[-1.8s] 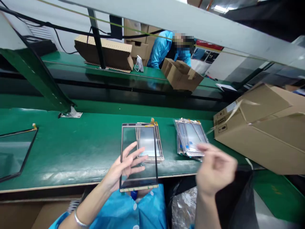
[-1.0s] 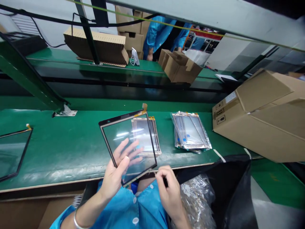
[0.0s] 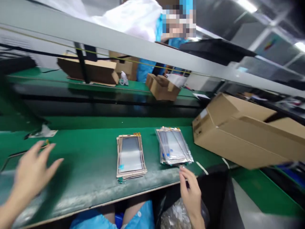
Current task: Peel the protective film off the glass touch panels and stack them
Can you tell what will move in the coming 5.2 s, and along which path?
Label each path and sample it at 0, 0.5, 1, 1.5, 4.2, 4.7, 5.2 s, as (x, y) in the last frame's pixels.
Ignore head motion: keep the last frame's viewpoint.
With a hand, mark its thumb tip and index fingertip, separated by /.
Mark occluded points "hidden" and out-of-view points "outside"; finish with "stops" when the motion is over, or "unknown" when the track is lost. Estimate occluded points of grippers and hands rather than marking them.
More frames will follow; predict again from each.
glass touch panel with blue tab: (173, 145) (168, 144) (148, 161) (139, 159) hidden (125, 186) (122, 208)
right hand: (180, 178)/(178, 174) (172, 160)/(169, 151) (146, 189)/(139, 179) (139, 191)/(128, 184) unknown

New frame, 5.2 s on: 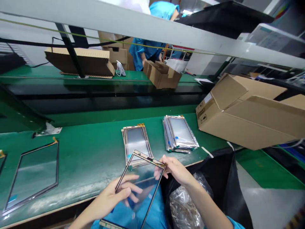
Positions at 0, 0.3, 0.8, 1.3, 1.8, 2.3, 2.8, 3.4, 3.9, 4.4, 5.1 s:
glass touch panel with blue tab: (134, 193) (127, 196) (123, 211) (120, 204) (119, 204) (123, 201) (121, 153) (126, 157) (136, 175) (120, 159) (98, 148)
left hand: (134, 187)/(139, 177) (127, 189)/(133, 181) (124, 201)/(133, 195) (119, 187)/(125, 183) (124, 199)/(132, 193) (127, 190)/(133, 185) (116, 158)/(116, 144) (115, 160)/(121, 146) (112, 165)/(133, 159) (113, 165)/(111, 148) (95, 152)/(90, 142)
right hand: (159, 156)/(155, 171) (156, 164)/(155, 175) (145, 167)/(145, 172) (170, 184)/(171, 193) (148, 170)/(145, 170) (152, 181)/(152, 186) (195, 195)/(198, 202) (152, 175)/(151, 180) (169, 117)/(170, 121) (148, 176)/(148, 177) unknown

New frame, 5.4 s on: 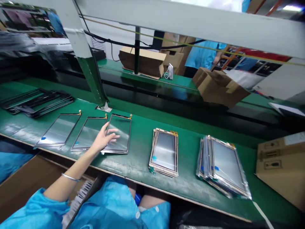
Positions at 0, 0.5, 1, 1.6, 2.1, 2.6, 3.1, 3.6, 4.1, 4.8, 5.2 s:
glass touch panel with blue tab: (227, 165) (227, 165) (226, 158) (226, 158) (228, 159) (227, 159) (226, 154) (227, 151) (222, 145) (206, 146) (203, 145)
small bundle of glass touch panels: (224, 168) (224, 168) (224, 168) (224, 168) (224, 161) (223, 161) (222, 158) (229, 160) (232, 159) (215, 153) (225, 162)
left hand: (117, 134)/(110, 123) (161, 148)/(166, 144) (217, 160)/(213, 156) (217, 155)/(213, 153) (221, 161)/(218, 161) (227, 155)/(224, 154) (219, 150)/(216, 147) (231, 170)/(224, 155) (225, 153)/(219, 145) (210, 144)/(209, 141) (205, 144)/(204, 143)

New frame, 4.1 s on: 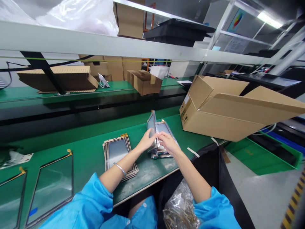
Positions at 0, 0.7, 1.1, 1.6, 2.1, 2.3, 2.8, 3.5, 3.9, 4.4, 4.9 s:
glass touch panel with blue tab: (152, 129) (145, 136) (142, 137) (141, 136) (142, 136) (142, 136) (142, 136) (143, 134) (131, 150) (106, 171) (102, 175)
small bundle of glass touch panels: (163, 134) (155, 136) (163, 138) stops
left hand: (157, 133)/(154, 129) (147, 133)/(146, 130) (144, 135)/(144, 134) (144, 143)/(140, 147) (146, 142)/(143, 147) (146, 142)/(145, 146) (143, 138)/(144, 139) (148, 141)/(148, 141) (122, 147)/(127, 140) (104, 165)/(114, 155) (90, 165)/(108, 157)
right hand: (156, 135)/(159, 138) (158, 132)/(159, 135) (175, 137)/(177, 138) (146, 143)/(145, 143) (141, 137)/(146, 145) (142, 135)/(146, 145) (143, 138)/(147, 144) (142, 133)/(145, 134) (144, 144)/(143, 138) (105, 212)/(105, 209) (107, 210)/(102, 205)

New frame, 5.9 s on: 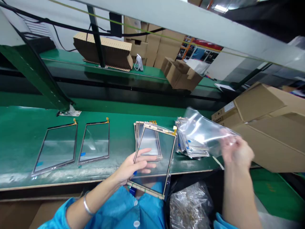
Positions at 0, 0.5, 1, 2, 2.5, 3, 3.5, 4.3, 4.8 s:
glass touch panel with blue tab: (152, 161) (165, 168) (170, 176) (162, 166) (157, 180) (144, 181) (140, 191) (136, 191) (142, 189)
clear protective film sheet: (206, 130) (155, 150) (145, 156) (200, 196) hidden hidden hidden hidden hidden
left hand: (149, 161)/(151, 150) (154, 169)/(151, 165) (153, 178)/(127, 142) (148, 159)/(147, 150) (144, 179)/(150, 167) (137, 180)/(145, 167) (133, 191)/(144, 179) (134, 186)/(144, 178) (140, 183)/(149, 174)
right hand: (229, 135)/(233, 142) (190, 147)/(184, 150) (163, 162)/(162, 169) (192, 178)/(191, 179) (185, 156)/(177, 165) (171, 158)/(169, 167) (160, 161)/(158, 166) (186, 162)/(185, 158) (170, 175)/(167, 178)

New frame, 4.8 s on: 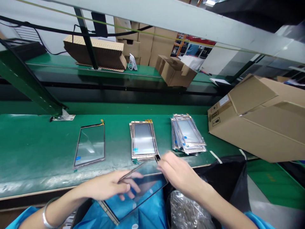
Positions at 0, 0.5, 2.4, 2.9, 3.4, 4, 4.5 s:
glass touch panel with blue tab: (133, 190) (133, 147) (128, 149) (16, 148) outside outside hidden
left hand: (133, 183)/(144, 173) (128, 150)/(130, 140) (125, 156)/(124, 143) (24, 150)/(20, 143) unknown
right hand: (163, 173)/(160, 177) (193, 193)/(192, 195) (158, 183)/(156, 191) unknown

